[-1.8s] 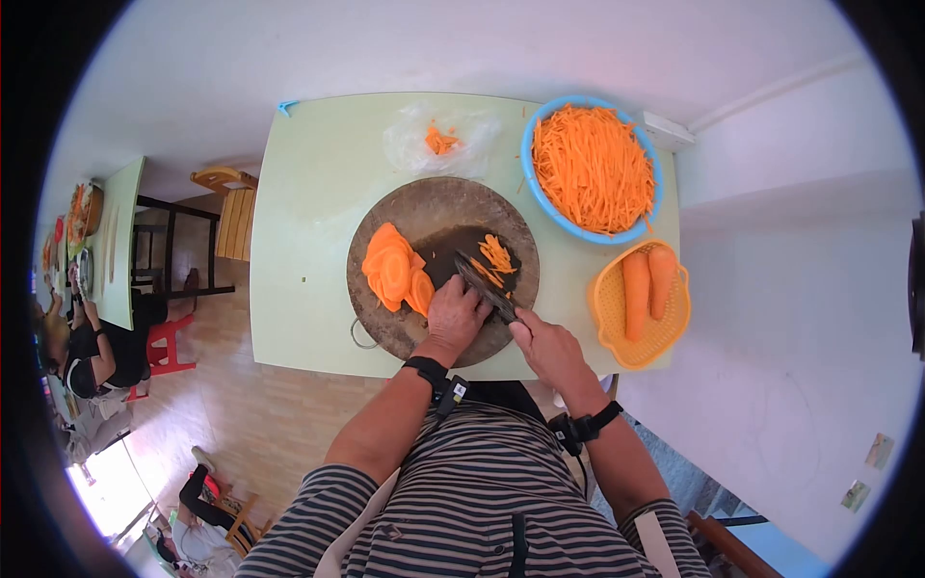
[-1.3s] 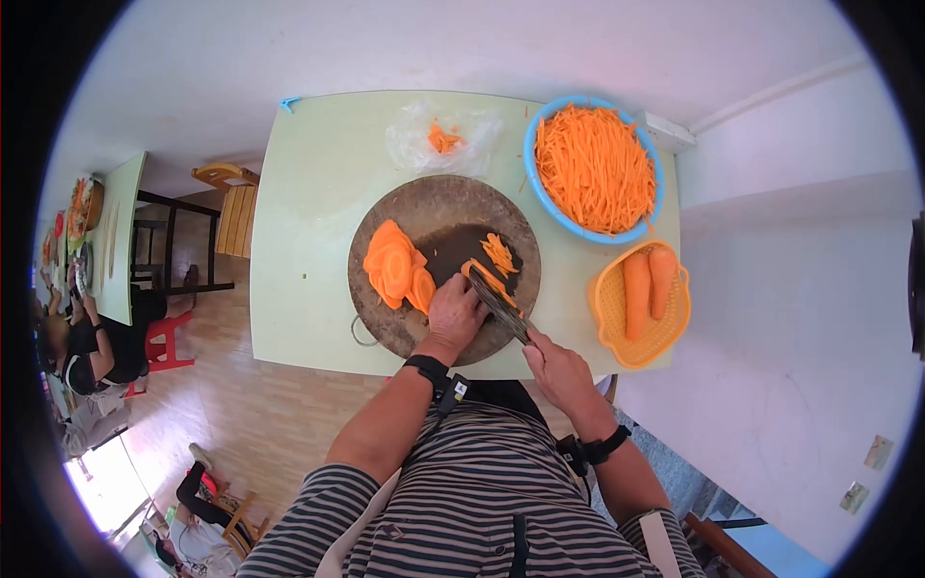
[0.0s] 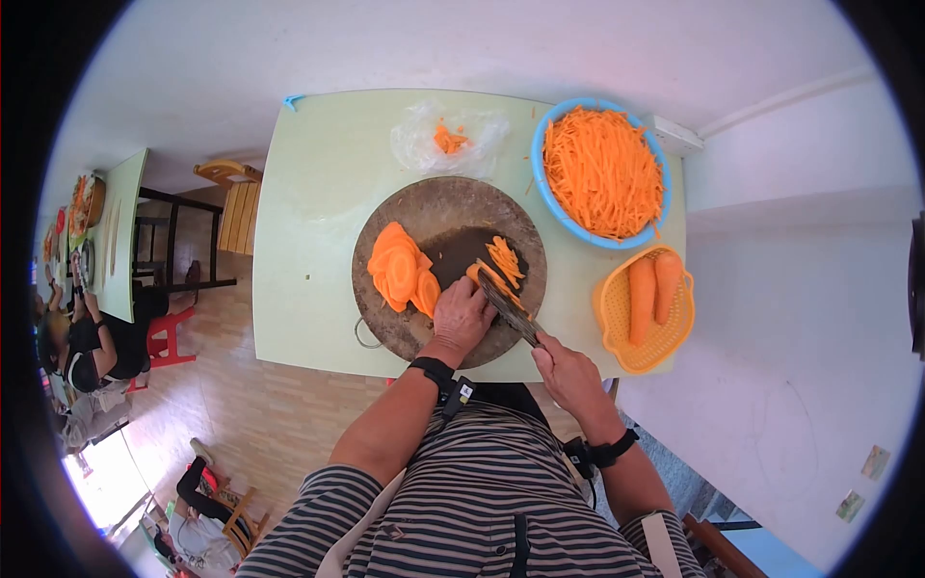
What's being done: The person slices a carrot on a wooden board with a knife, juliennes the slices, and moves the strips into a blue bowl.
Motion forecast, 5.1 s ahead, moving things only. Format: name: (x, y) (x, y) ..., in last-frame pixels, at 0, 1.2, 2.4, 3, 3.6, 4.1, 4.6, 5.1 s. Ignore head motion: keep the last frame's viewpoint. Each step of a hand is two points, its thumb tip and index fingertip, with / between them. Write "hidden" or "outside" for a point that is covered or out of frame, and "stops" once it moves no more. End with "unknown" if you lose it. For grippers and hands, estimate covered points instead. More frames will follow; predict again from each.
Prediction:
kitchen cleaver: (509, 309) (493, 289) (505, 309) (484, 283) (499, 304) (500, 292) (490, 297) (499, 302)
right hand: (536, 352)/(541, 337) (522, 331)/(527, 314) (535, 352)/(537, 336) (516, 323)/(521, 308) (530, 346)/(534, 330) (527, 328)/(528, 315) (521, 337)/(525, 321) (531, 339)/(532, 325)

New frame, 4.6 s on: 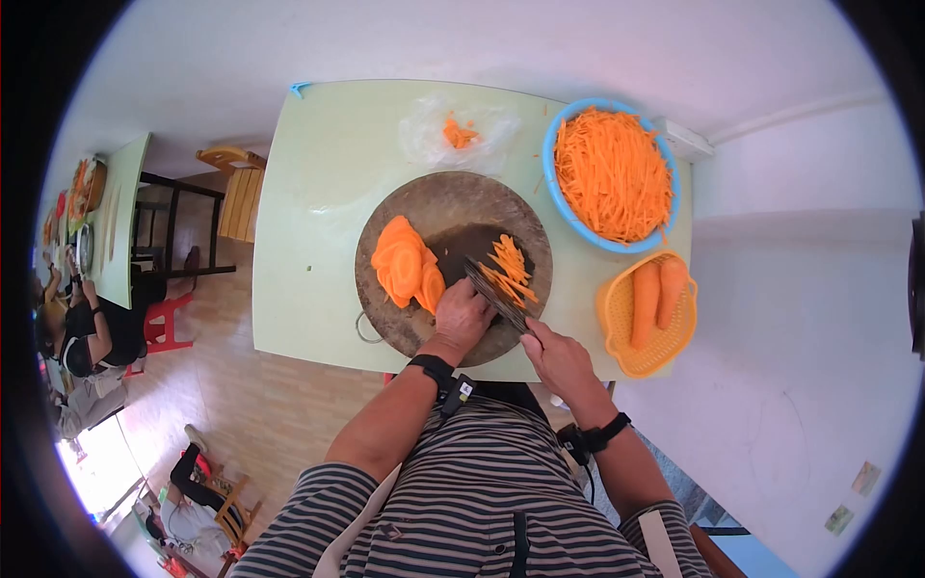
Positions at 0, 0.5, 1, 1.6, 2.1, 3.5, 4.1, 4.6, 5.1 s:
kitchen cleaver: (496, 296) (504, 302) (496, 290) (494, 260) (504, 308) (498, 302) (506, 295) (491, 289) (502, 303)
right hand: (525, 338)/(529, 322) (535, 341)/(536, 326) (527, 329)/(531, 317) (519, 296)/(516, 285) (533, 352)/(537, 337) (526, 341)/(531, 326) (533, 334)/(532, 321) (520, 330)/(525, 317) (532, 344)/(535, 331)

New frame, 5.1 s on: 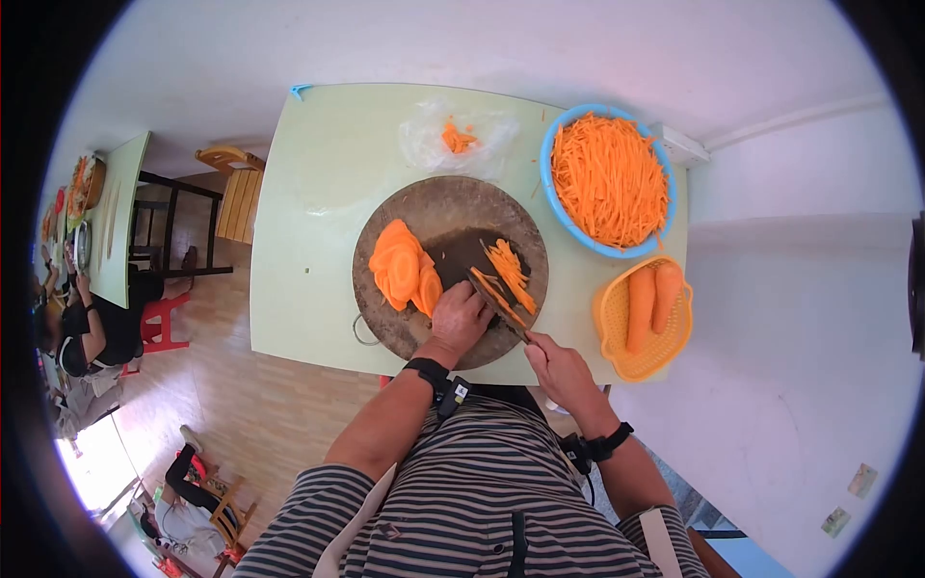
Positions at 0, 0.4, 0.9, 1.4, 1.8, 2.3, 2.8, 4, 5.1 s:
kitchen cleaver: (499, 306) (483, 291) (500, 301) (494, 271) (500, 310) (491, 272) (498, 306) stops
right hand: (528, 348)/(530, 335) (514, 329)/(519, 318) (528, 337)/(526, 325) (518, 311)/(518, 301) (528, 354)/(531, 342) (519, 318)/(517, 309) (524, 347)/(526, 335) (525, 353)/(527, 342) (516, 346)/(519, 336)

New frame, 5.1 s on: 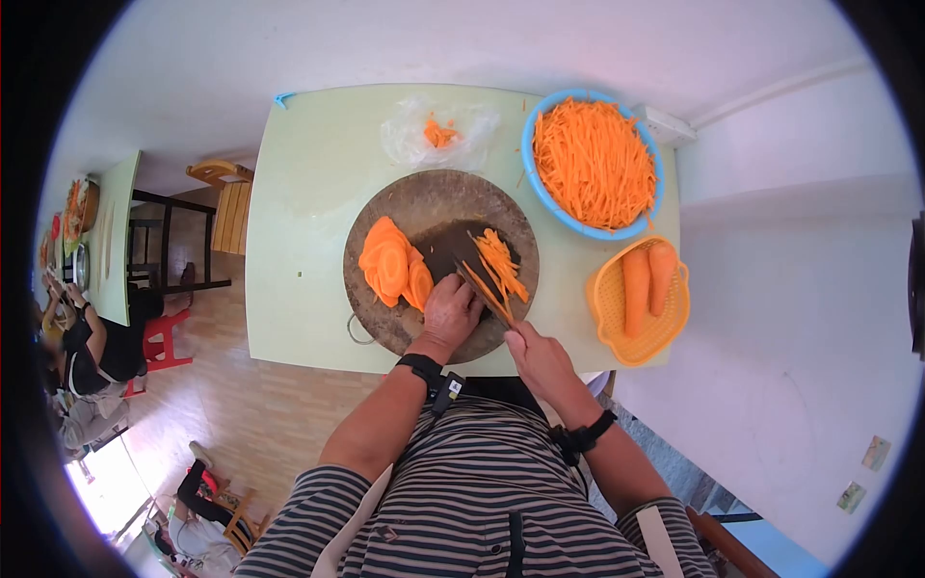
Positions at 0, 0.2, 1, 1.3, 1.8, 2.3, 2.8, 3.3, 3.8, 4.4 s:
kitchen cleaver: (484, 296) (468, 273) (486, 292) (476, 260) (489, 297) (471, 257) (489, 297) (488, 299) (481, 294) (489, 301)
right hand: (509, 335)/(512, 325) (493, 308)/(499, 301) (507, 329)/(509, 321) (498, 301)/(499, 293) (514, 342)/(516, 331) (492, 295)/(493, 290) (513, 339)/(514, 331) (513, 345)/(515, 334) (501, 335)/(507, 328) (513, 347)/(515, 338)

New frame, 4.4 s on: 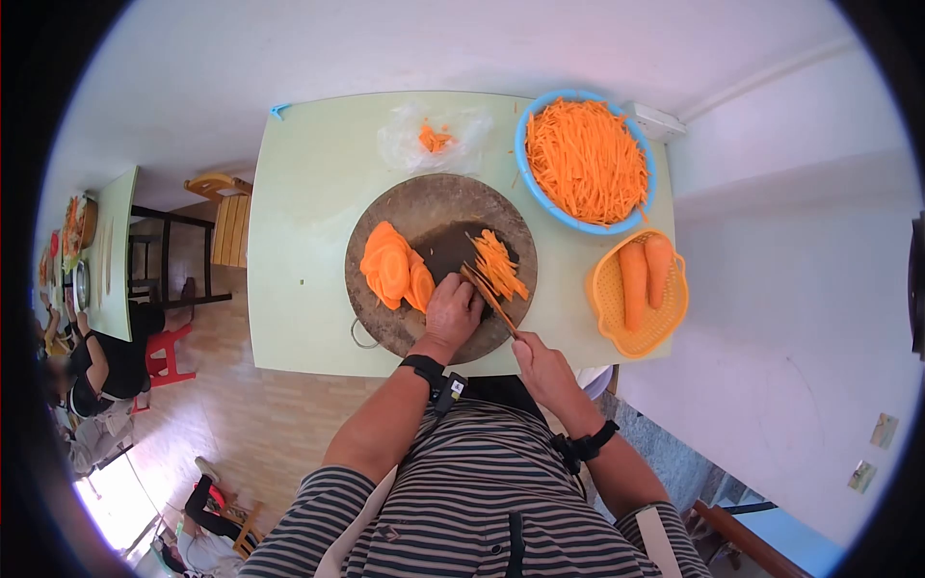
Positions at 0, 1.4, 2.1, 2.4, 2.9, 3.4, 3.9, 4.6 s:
kitchen cleaver: (490, 299) (487, 283) (468, 276) (488, 276) (489, 301) (480, 265) (490, 303) (489, 276)
right hand: (516, 344)/(518, 335) (513, 322)/(514, 316) (492, 316)/(499, 312) (517, 317)/(515, 310) (515, 346)/(516, 337) (501, 301)/(500, 296) (516, 343)/(516, 337) (518, 319)/(515, 314)

